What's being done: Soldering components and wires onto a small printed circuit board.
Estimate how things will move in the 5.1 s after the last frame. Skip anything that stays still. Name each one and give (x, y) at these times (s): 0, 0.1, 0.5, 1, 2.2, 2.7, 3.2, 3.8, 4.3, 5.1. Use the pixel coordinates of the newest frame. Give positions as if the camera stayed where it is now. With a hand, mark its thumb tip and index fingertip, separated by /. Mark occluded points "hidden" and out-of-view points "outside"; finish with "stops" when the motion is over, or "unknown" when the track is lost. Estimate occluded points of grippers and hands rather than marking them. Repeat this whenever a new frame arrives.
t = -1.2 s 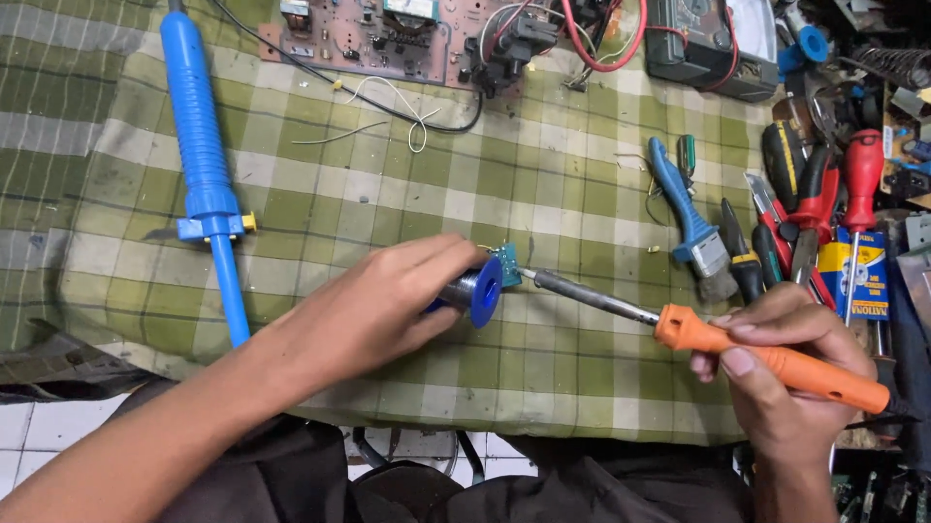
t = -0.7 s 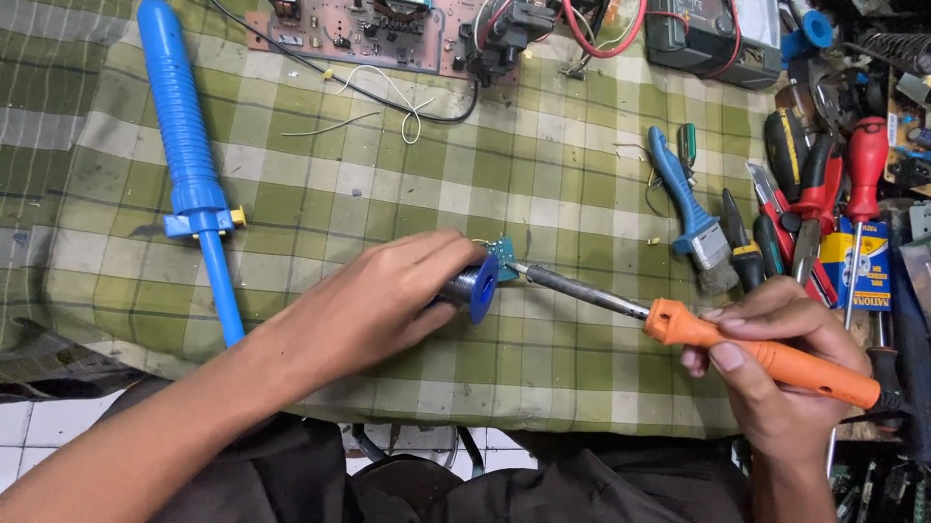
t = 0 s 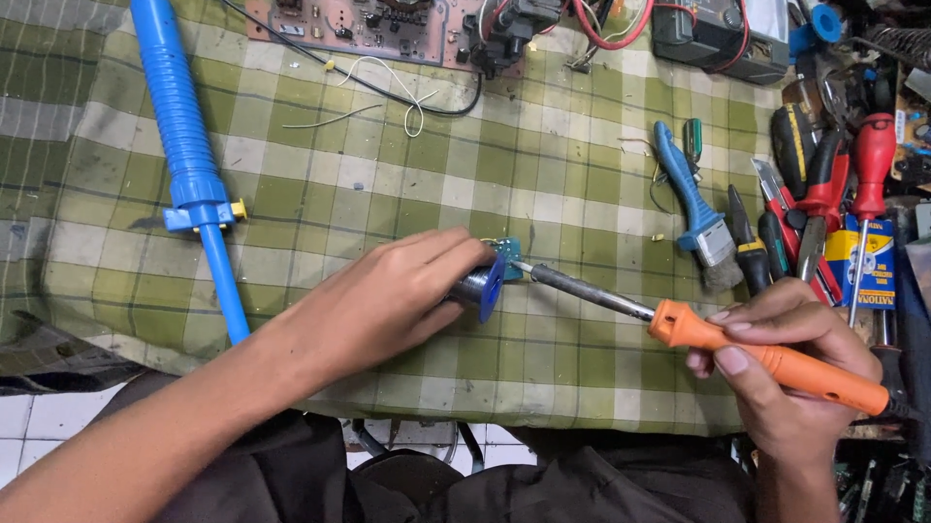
orange soldering iron: (708, 334) (709, 335) (710, 337) (711, 338) (711, 340) (736, 339) (737, 341) (721, 333) stops
blue solder wire spool: (477, 286) (478, 287) (481, 289) (483, 292) (430, 226) (353, 198) stops
blue desoldering pump: (195, 183) (195, 183) (195, 183) (195, 183) (195, 183) (195, 183) (195, 183) (195, 183) (202, 188) (215, 186)
left hand: (448, 303)/(480, 270) (446, 304)/(477, 271) (447, 306)/(481, 271) (447, 310)/(481, 279) (424, 244)/(443, 207) (418, 263)/(390, 88) (442, 274)/(492, 251) (485, 273)/(480, 259) (505, 256)/(490, 251) (511, 270)/(510, 242)
right hand: (726, 345)/(740, 336) (722, 346)/(740, 338) (724, 347)/(741, 339) (726, 347)/(739, 339) (727, 348)/(741, 343) (758, 352)/(767, 343) (759, 355)/(768, 342) (739, 342)/(752, 334) (737, 339)/(751, 331) (732, 341)/(748, 333)

